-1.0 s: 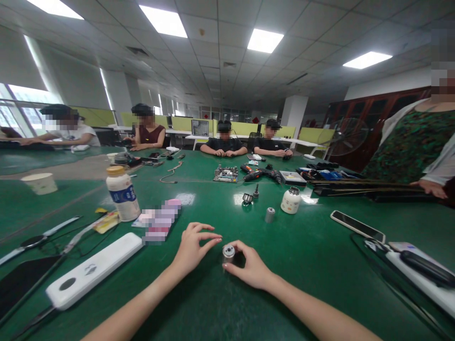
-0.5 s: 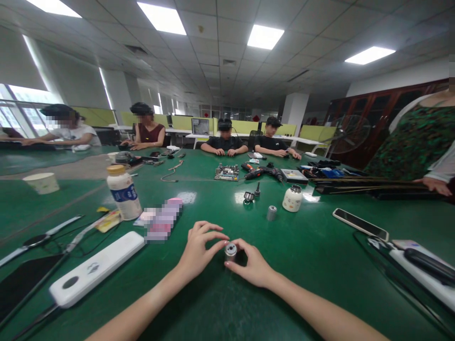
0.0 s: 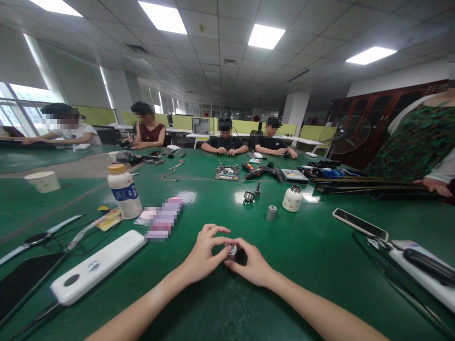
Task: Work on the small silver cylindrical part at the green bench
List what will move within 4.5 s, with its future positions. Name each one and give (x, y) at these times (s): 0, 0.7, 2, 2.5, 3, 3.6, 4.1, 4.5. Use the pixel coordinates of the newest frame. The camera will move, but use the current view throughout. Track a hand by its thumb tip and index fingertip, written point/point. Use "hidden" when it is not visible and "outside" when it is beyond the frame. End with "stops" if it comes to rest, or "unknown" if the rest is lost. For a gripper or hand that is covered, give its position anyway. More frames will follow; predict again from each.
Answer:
left hand: (231, 247)/(237, 242) (227, 238)/(229, 238) (223, 241)/(229, 230) unknown

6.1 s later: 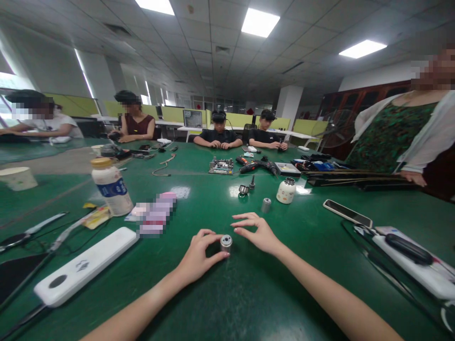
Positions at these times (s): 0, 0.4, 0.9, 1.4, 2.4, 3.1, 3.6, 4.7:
right hand: (234, 233)/(230, 229) (224, 238)/(222, 237) (223, 239)/(223, 231) (249, 255)/(248, 247) (224, 237)/(230, 240) (231, 232)/(237, 225) (254, 253)/(255, 244) (233, 228)/(234, 225)

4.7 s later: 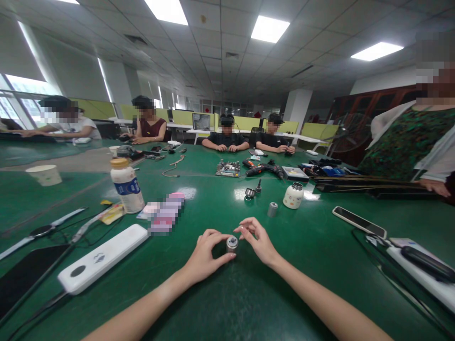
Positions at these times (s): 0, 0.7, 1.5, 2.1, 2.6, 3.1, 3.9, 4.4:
left hand: (233, 254)/(233, 237) (218, 238)/(219, 237) (232, 240)/(237, 238) (227, 231)/(229, 221) (224, 233)/(224, 222) (232, 242)/(239, 227) (218, 238)/(221, 226) (233, 239)/(234, 220)
right hand: (240, 231)/(240, 227) (229, 257)/(227, 242) (229, 256)/(227, 242) (229, 256)/(228, 242) (229, 256)/(227, 242) (228, 256)/(227, 242) (228, 257)/(229, 243) (227, 255)/(231, 247)

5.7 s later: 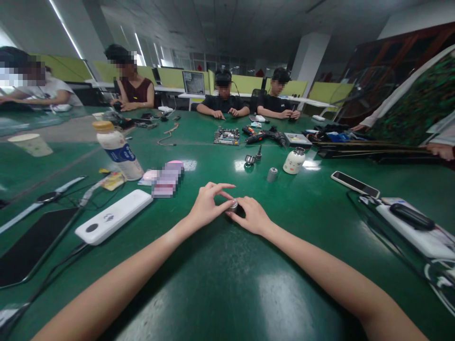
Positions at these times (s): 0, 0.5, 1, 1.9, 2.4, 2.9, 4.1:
left hand: (235, 202)/(236, 188) (217, 205)/(220, 192) (219, 204)/(223, 195) (231, 198)/(235, 191) (236, 203)/(235, 200) (234, 203)/(235, 197) (233, 201)/(227, 171)

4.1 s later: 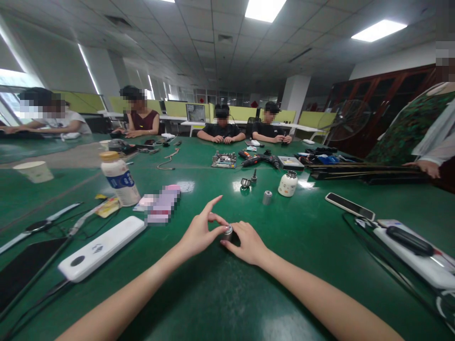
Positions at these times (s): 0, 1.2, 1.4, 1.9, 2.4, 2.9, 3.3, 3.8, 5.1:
left hand: (228, 227)/(222, 196) (229, 241)/(224, 215) (229, 241)/(224, 215) (229, 241)/(225, 217) (229, 241)/(226, 219) (228, 235)/(228, 220) (227, 223)/(229, 222) (213, 219)/(215, 218) (229, 228)/(233, 222)
right hand: (222, 243)/(225, 232) (229, 225)/(229, 220) (226, 226)/(227, 221) (244, 244)/(243, 240) (224, 227)/(226, 223) (231, 231)/(229, 221) (223, 241)/(221, 229) stops

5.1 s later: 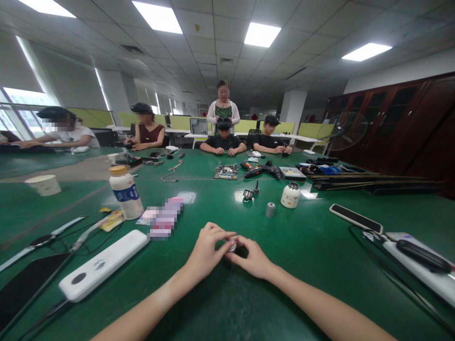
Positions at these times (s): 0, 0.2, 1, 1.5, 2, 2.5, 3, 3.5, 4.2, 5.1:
left hand: (234, 242)/(238, 235) (232, 242)/(237, 227) (219, 238)/(219, 227) (233, 243)/(233, 231) (234, 243)/(233, 223) (217, 240)/(217, 225) (233, 241)/(232, 226) (232, 244)/(234, 227) (217, 240)/(215, 229) (231, 254)/(227, 229)
right hand: (227, 256)/(225, 246) (227, 257)/(225, 244) (228, 257)/(225, 243) (227, 258)/(225, 243) (227, 256)/(225, 245) (228, 257)/(225, 244) (227, 256)/(227, 247) (228, 257)/(226, 246) (231, 256)/(228, 239) (235, 252)/(229, 235)

